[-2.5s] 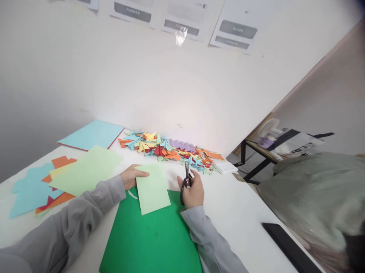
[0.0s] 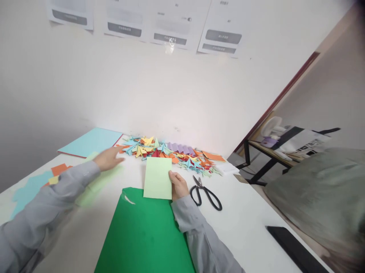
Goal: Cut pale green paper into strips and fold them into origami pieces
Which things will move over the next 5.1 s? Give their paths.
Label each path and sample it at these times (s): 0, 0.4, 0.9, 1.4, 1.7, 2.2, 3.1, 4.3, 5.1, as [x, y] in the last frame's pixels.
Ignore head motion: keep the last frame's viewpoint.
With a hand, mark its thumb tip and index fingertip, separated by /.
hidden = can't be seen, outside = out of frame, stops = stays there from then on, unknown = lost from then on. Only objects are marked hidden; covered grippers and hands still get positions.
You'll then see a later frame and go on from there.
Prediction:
pale green paper piece: [158, 178] [154, 180] [151, 176] [153, 173] [159, 176] [156, 174] [155, 172] [158, 176] [159, 180]
left hand: [126, 155]/[126, 148] [154, 176]/[155, 176] [149, 171]/[151, 170] [143, 165]/[147, 158] [146, 176]/[151, 170] [148, 173]/[150, 168] [145, 164]/[145, 164] [152, 182]/[153, 164] [152, 186]/[152, 180]
right hand: [169, 171]/[171, 177] [164, 174]/[166, 178] [158, 184]/[158, 171] [168, 180]/[164, 177] [169, 177]/[171, 167] [167, 183]/[165, 175] [173, 176]/[177, 165] [167, 184]/[168, 176] [174, 174]/[175, 176]

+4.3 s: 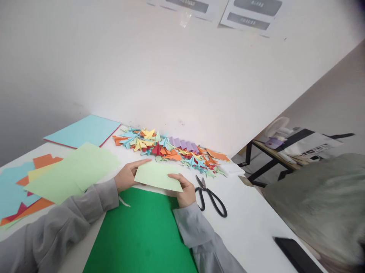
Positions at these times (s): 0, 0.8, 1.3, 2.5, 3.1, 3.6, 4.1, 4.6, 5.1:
pale green paper piece: [157, 176] [159, 180] [159, 179] [158, 173] [157, 176] [153, 186] [157, 202] stops
left hand: [150, 183]/[153, 161] [150, 188]/[151, 180] [150, 186]/[150, 179] [152, 174]/[153, 173] [150, 171]/[143, 153] [151, 172]/[148, 170] [154, 175]/[152, 177] stops
right hand: [167, 185]/[169, 176] [176, 174]/[176, 176] [183, 173]/[178, 177] [168, 179]/[167, 178] [166, 180]/[172, 174] [155, 195]/[158, 187] [155, 189]/[157, 194] stops

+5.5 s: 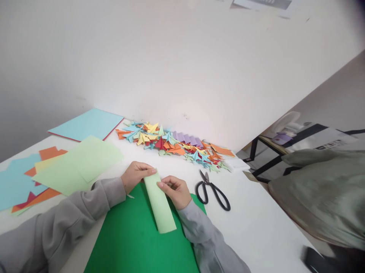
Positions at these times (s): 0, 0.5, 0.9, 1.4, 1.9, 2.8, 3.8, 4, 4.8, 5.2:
right hand: [158, 184]/[160, 186] [159, 185]/[161, 189] [154, 190]/[159, 189] stops

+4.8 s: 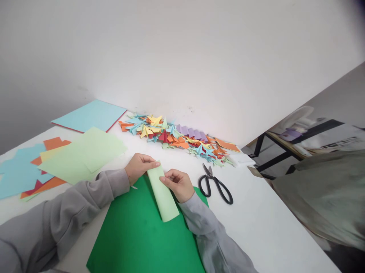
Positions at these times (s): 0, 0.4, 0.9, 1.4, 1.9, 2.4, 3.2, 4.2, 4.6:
right hand: [159, 180]/[164, 180] [158, 180]/[164, 180] [159, 179]/[164, 180] [159, 178]/[164, 180] [159, 178]/[165, 181] [159, 178]/[164, 181] [159, 179]/[164, 181] [159, 178]/[164, 181] [164, 172]/[164, 180]

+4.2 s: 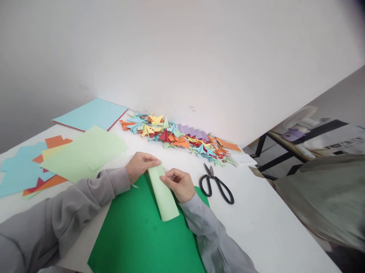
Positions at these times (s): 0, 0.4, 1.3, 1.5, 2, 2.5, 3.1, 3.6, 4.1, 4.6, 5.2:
pale green paper piece: [163, 193] [164, 193] [167, 196] [168, 193] [168, 189] [170, 186] [170, 185] [168, 188] [167, 188] [169, 185] [169, 184]
left hand: [162, 162]/[162, 164] [163, 163]/[161, 164] [164, 164]/[161, 167] [165, 165]/[160, 170] [163, 156]/[152, 165] [165, 162]/[154, 173] [167, 165]/[158, 177] [164, 160]/[154, 170] [156, 148]/[156, 167] [168, 170]/[160, 180] [171, 179]/[162, 189]
right hand: [160, 178]/[165, 180] [165, 172]/[165, 179] [161, 174]/[166, 179] [164, 172]/[167, 177] [166, 170]/[169, 176] [169, 168]/[172, 174] [170, 167]/[173, 173] [167, 169]/[169, 175] [167, 169]/[170, 176] [170, 167]/[172, 173] [171, 167]/[173, 173]

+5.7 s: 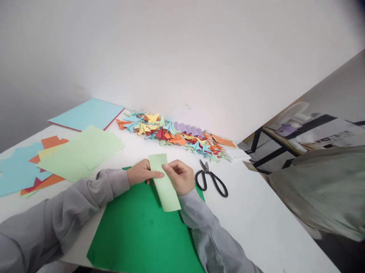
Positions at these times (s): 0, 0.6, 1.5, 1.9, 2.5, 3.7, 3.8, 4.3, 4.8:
pale green paper piece: [164, 184] [157, 158] stops
left hand: [165, 175]/[161, 178] [157, 154]/[157, 151] stops
right hand: [163, 166]/[166, 170] [168, 164]/[173, 155] [160, 166]/[173, 156] [163, 164]/[172, 158] [167, 161]/[169, 164] [171, 159]/[170, 167] stops

